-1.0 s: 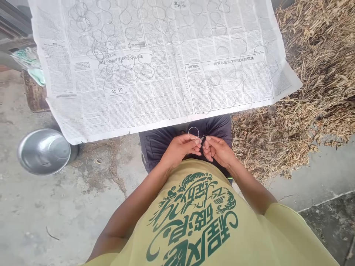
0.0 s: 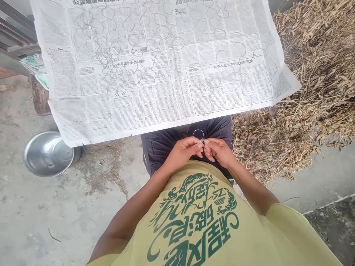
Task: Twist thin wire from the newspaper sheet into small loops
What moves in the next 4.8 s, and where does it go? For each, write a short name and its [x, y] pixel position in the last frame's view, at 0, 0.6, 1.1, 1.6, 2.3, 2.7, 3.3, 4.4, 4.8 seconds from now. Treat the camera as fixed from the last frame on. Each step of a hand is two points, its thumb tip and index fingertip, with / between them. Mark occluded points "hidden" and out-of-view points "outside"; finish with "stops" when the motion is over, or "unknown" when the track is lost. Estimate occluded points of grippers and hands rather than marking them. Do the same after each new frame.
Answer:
thin metal wire: [200, 137] [199, 139] [201, 143] [201, 143] [202, 140] [202, 139] [203, 141] [190, 80] [182, 78]
left hand: [205, 145]/[202, 148] [204, 142]/[202, 148] [205, 150]/[202, 154] [206, 146]/[203, 156] [202, 137]/[205, 147] [201, 137]/[202, 146] [202, 142]/[199, 152] [183, 142]/[188, 147] [185, 145]/[187, 148]
right hand: [205, 140]/[209, 152] [206, 138]/[208, 149] [204, 149]/[214, 156] [204, 145]/[215, 154] [207, 138]/[209, 147] [206, 138]/[210, 149] [206, 140]/[210, 151] [183, 75]/[186, 80] [174, 62]/[181, 64]

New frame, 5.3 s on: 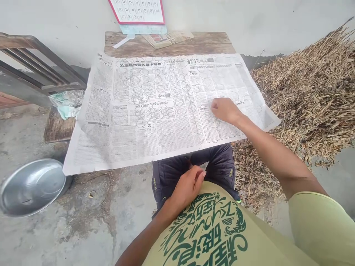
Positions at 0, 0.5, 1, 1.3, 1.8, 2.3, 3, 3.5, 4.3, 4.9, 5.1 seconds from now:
thin metal wire: [213, 129] [213, 129] [213, 129] [213, 129] [213, 129] [214, 131] [223, 129] [226, 126] [223, 126] [213, 128] [215, 131]
left hand: [204, 173]/[203, 177] [204, 174]/[202, 178] [207, 173]/[205, 177] [208, 163]/[207, 164] [212, 148]/[216, 143] [214, 145]/[217, 145] [219, 139]/[221, 141] [222, 136]/[225, 132] [218, 137]/[221, 141] [206, 132]/[207, 134] [204, 132]/[204, 135]
right hand: [213, 110]/[214, 111] [215, 105]/[218, 102] [232, 92]/[238, 95] [240, 92]/[246, 97] [244, 101]/[249, 94] [248, 108]/[248, 108] [223, 130]/[228, 137] [228, 124]/[231, 132] [241, 111]/[244, 118] [245, 115]/[242, 121] [231, 127]/[226, 130]

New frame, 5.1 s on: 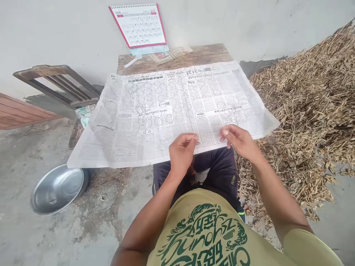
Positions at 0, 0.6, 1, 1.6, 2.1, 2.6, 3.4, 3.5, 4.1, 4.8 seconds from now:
thin metal wire: [208, 135] [203, 145] [201, 147] [200, 146] [205, 149] [203, 153] [202, 154] [203, 154] stops
left hand: [197, 137]/[198, 140] [196, 143]/[198, 142] [194, 146]/[198, 144] [196, 148]/[194, 143] [209, 158]/[211, 159] [208, 159]/[207, 161] [208, 161]/[206, 164] [208, 162]/[206, 164] [209, 164]/[207, 165] [206, 164]/[204, 164]
right hand: [222, 131]/[220, 135] [211, 149]/[207, 150] [210, 150]/[205, 155] [215, 145]/[208, 151] [211, 145]/[205, 146] [213, 157]/[204, 153] [213, 163]/[205, 166] [212, 163]/[206, 167] [213, 165]/[205, 164] [211, 165]/[209, 165]

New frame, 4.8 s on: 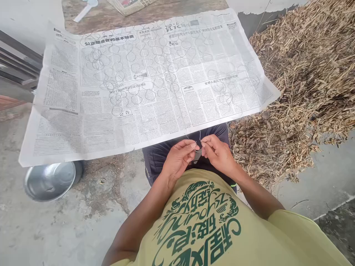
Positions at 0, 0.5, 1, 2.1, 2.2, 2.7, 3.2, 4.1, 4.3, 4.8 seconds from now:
thin metal wire: [195, 137] [194, 136] [192, 138] [201, 155] [200, 155] [200, 156] [199, 153] [194, 151] stops
left hand: [197, 145]/[195, 144] [199, 145]/[196, 144] [201, 146]/[198, 147] [205, 166]/[200, 167] [205, 165]/[200, 167] [204, 165]/[198, 167] [202, 161]/[196, 163] [196, 155]/[191, 157] [195, 156]/[190, 158] [198, 153]/[193, 155]
right hand: [203, 145]/[201, 145] [201, 148]/[201, 150] [200, 150]/[199, 154] [198, 154]/[206, 149] [201, 157]/[208, 153] [202, 150]/[218, 148] [203, 145]/[214, 145] [203, 142]/[197, 136] [208, 142]/[200, 136] [204, 140]/[200, 139]

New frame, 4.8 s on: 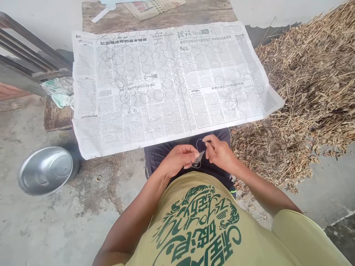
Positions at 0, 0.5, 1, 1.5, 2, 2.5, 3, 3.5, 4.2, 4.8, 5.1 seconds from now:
thin metal wire: [198, 151] [198, 153] [199, 148] [199, 149] [201, 152] [207, 144] [203, 146] [203, 145] [201, 144] [204, 153] [204, 153]
left hand: [202, 154]/[197, 157] [201, 154]/[196, 156] [196, 146]/[198, 145] [201, 150]/[199, 154] [202, 155]/[201, 155] [197, 152]/[197, 152] [198, 151]/[201, 153] [203, 150]/[201, 153] [198, 145]/[195, 148] [201, 150]/[196, 155] [202, 150]/[197, 155]
right hand: [208, 142]/[204, 141] [204, 141]/[200, 144] [208, 137]/[204, 140] [207, 146]/[202, 149] [206, 152]/[201, 158] [224, 152]/[215, 149] [211, 147]/[207, 150] [206, 143]/[209, 147] [205, 143]/[201, 138] [203, 149]/[205, 153] [203, 146]/[206, 152]

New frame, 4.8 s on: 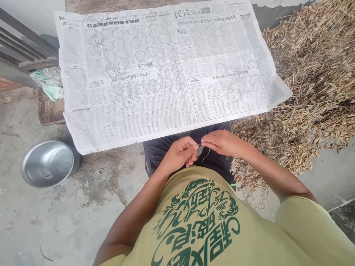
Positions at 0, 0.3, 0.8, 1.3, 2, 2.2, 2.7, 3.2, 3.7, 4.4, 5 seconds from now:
thin metal wire: [204, 149] [203, 148] [199, 139] [200, 141] [198, 138] [197, 137] [190, 139] [190, 139] [191, 138] [195, 142] [199, 155]
left hand: [201, 146]/[196, 150] [201, 145]/[197, 150] [197, 142]/[193, 147] [198, 143]/[194, 148] [194, 150]/[199, 143] [197, 149]/[199, 143] [191, 145]/[192, 147] [193, 145]/[192, 148] [194, 142]/[193, 142] [197, 147]/[198, 147] [199, 162]/[197, 166]
right hand: [203, 144]/[205, 148] [202, 141]/[206, 147] [203, 152]/[206, 150] [204, 154]/[208, 152] [202, 148]/[204, 149] [202, 146]/[202, 149] [195, 150]/[200, 155] [196, 150]/[200, 153] [197, 150]/[200, 154] [205, 161]/[197, 153] [203, 154]/[194, 151]

